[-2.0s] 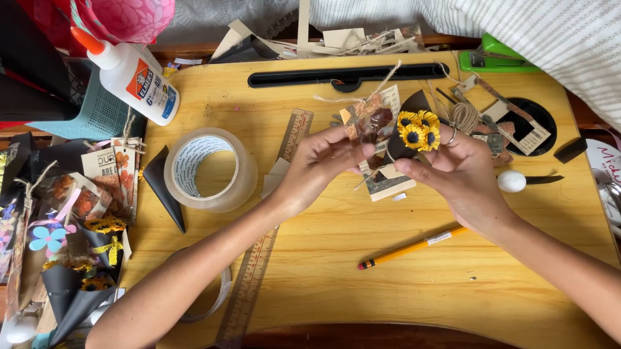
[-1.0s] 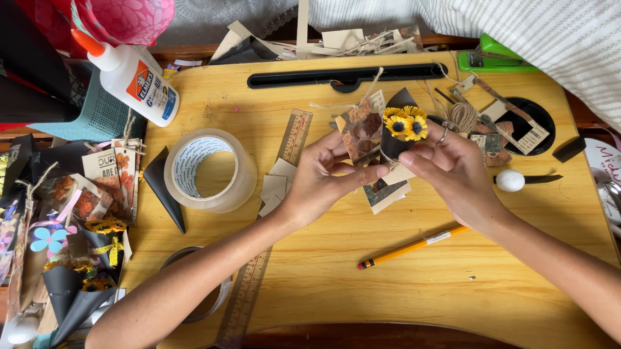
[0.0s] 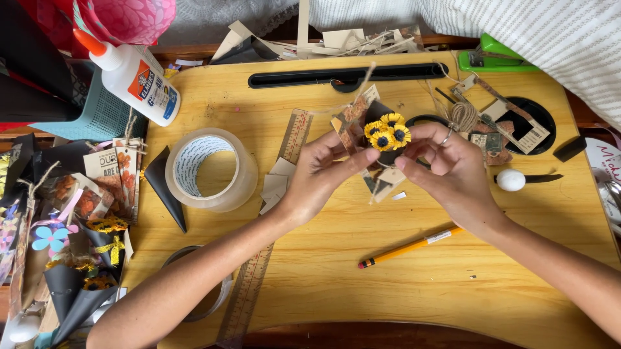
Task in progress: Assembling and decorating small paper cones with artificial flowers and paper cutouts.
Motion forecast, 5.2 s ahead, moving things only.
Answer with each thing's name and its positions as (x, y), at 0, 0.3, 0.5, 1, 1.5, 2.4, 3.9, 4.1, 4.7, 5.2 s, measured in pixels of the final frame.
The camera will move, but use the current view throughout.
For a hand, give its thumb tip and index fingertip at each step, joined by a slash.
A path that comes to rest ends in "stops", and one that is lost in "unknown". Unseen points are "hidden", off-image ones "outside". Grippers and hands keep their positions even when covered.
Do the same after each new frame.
decorated bookmark with black sunflower cone: (376, 143) (362, 144) (366, 148) (365, 148) (377, 142) (378, 158) (362, 88) (362, 86) (352, 90) (342, 91)
left hand: (372, 155)/(375, 140) (373, 152)/(370, 137) (377, 157)/(372, 145) (375, 154)/(372, 142) (388, 173)/(382, 143) (386, 183)/(386, 138) (342, 88)/(351, 85) (371, 110)/(374, 81) (365, 111)/(360, 93) (359, 100)/(351, 88)
right hand: (399, 166)/(401, 141) (381, 184)/(384, 149) (382, 178)/(390, 155) (378, 180)/(391, 145) (380, 176)/(399, 161) (395, 173)/(401, 131) (372, 95)/(381, 67) (370, 94)/(384, 64) (395, 75)/(395, 60) (411, 123)/(404, 102)

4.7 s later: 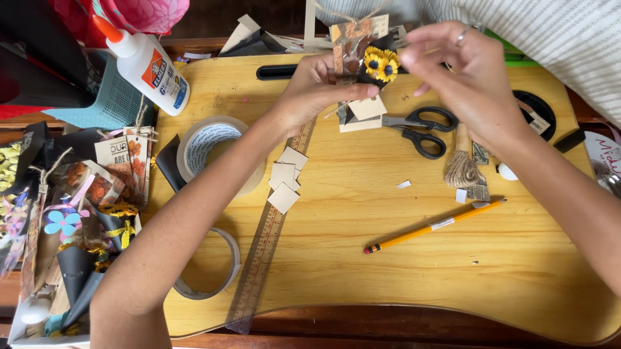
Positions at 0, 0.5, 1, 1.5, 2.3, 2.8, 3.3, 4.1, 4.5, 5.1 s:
decorated bookmark with black sunflower cone: (365, 74) (357, 73) (368, 131) (362, 151) (356, 147) (362, 160) (363, 153) (363, 150) (360, 150) (357, 149)
left hand: (377, 94)/(372, 77) (374, 80)/(364, 71) (382, 170)/(381, 120) (368, 186)/(366, 145) (380, 170)/(365, 153) (375, 191)/(372, 166) (376, 181)/(379, 150) (374, 185)/(375, 128) (372, 176)/(372, 131) (366, 170)/(366, 131)
right hand: (407, 59)/(407, 45) (421, 106)/(414, 88) (360, 191)/(360, 147) (380, 174)/(374, 151) (397, 146)/(384, 129) (402, 139)/(394, 132) (393, 124)/(384, 118) (388, 120)/(379, 115) (388, 122)/(379, 120) (473, 94)/(464, 91)

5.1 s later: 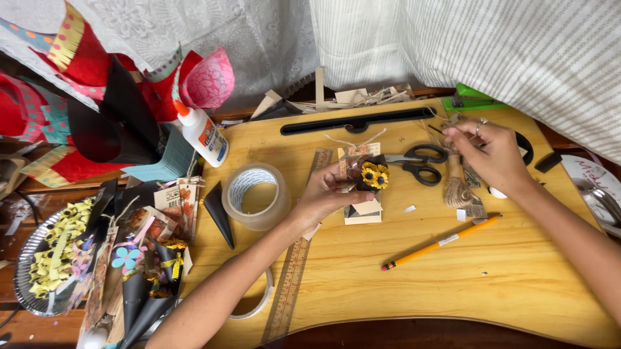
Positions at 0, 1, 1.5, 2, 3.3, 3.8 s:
decorated bookmark with black sunflower cone: (364, 182) (363, 183) (363, 183) (363, 183) (349, 175) (345, 171)
left hand: (373, 198)/(370, 168) (371, 198)/(369, 165) (371, 199)/(370, 162) (371, 199)/(370, 161) (352, 174)/(348, 163) (348, 170)/(342, 156)
right hand: (452, 134)/(445, 133) (441, 141)/(440, 141) stops

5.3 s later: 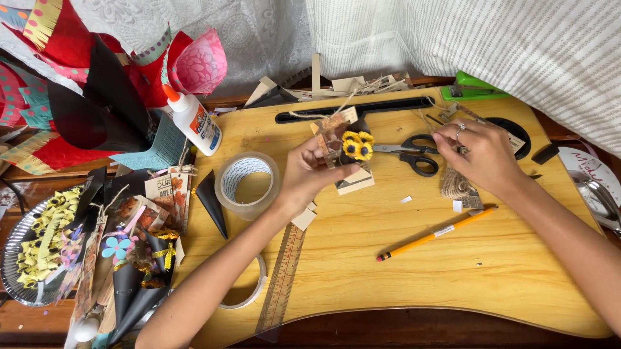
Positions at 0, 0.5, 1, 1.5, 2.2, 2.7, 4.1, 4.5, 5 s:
decorated bookmark with black sunflower cone: (349, 151) (350, 159) (360, 194) (349, 192) stops
small beige paper tags: (305, 216) (305, 216) (305, 216) (305, 216) (303, 202) (303, 211) (295, 216) (298, 217) (289, 115)
black-handled scissors: (405, 151) (405, 151) (405, 151) (405, 151) (405, 151) (405, 151) (405, 151) (424, 145) (430, 139)
left hand: (359, 170)/(347, 127) (357, 172)/(352, 148) (370, 195)/(345, 161) (360, 192)/(329, 160) (289, 223)/(310, 185) (297, 218)/(311, 197) (298, 226)/(307, 212) (298, 225)/(308, 219) (270, 125)/(290, 113)
right hand: (437, 136)/(437, 136) (438, 136)/(439, 137) (439, 134)/(440, 135) (438, 136)/(438, 137) (436, 140)/(435, 138) (432, 145)/(432, 145) (413, 164)/(407, 131) (434, 162)/(427, 139) (436, 148)/(431, 132)

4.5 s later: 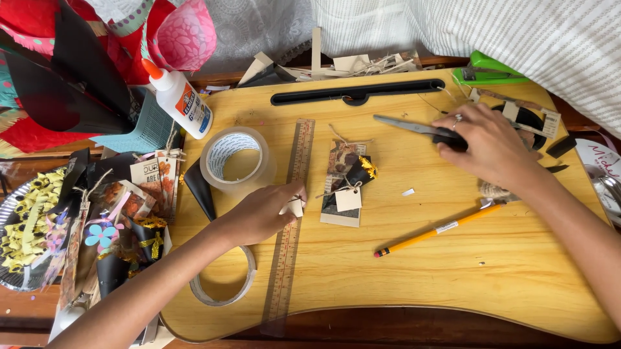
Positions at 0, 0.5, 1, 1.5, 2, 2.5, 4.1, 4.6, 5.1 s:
small beige paper tags: (293, 206) (285, 94) (288, 119) (285, 120) (279, 116) stops
black-handled scissors: (431, 131) (438, 125) stops
left hand: (292, 214)/(303, 207) (264, 105)/(286, 91) (281, 113)/(295, 114) (277, 119)/(290, 102) (291, 197)/(301, 188) (292, 230)/(295, 209) (329, 257)/(336, 220) (328, 251)/(335, 220) (299, 212)/(309, 191)
right hand: (440, 150)/(435, 125) (444, 135)/(440, 117) (459, 125)/(452, 104) (501, 99)/(490, 74) (474, 183)/(460, 165) (512, 193)/(490, 174) unknown

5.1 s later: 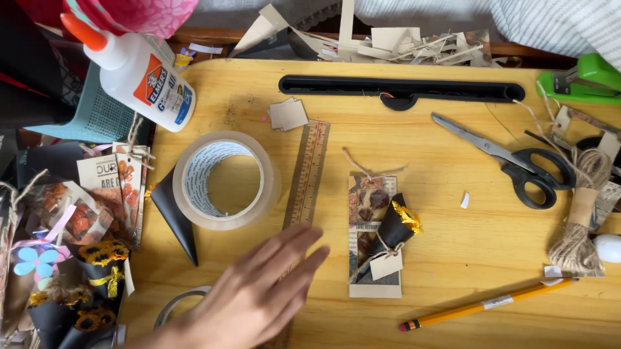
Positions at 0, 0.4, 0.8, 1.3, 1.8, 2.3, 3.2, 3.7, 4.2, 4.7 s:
decorated bookmark with black sunflower cone: (377, 236) (377, 236) (377, 236) (377, 236) (377, 236) (377, 236) (377, 236) (377, 236) (377, 236) (373, 251)
left hand: (305, 283)/(323, 254) (353, 209)/(356, 183) (352, 209)/(354, 180) (350, 209)/(363, 173) (338, 199)/(367, 173) (342, 200)/(373, 175) (332, 204)/(373, 180) (332, 229)/(352, 186) (312, 305)/(324, 256) (358, 216)/(350, 189)
right hand: (578, 277)/(557, 251) (398, 184)/(375, 172) (390, 184)/(352, 166) (387, 183)/(378, 179) (392, 168)/(383, 170) (377, 171)/(379, 170) (391, 169)/(366, 160) (424, 152)/(405, 147) (481, 241)/(454, 226) (399, 261)/(366, 232)

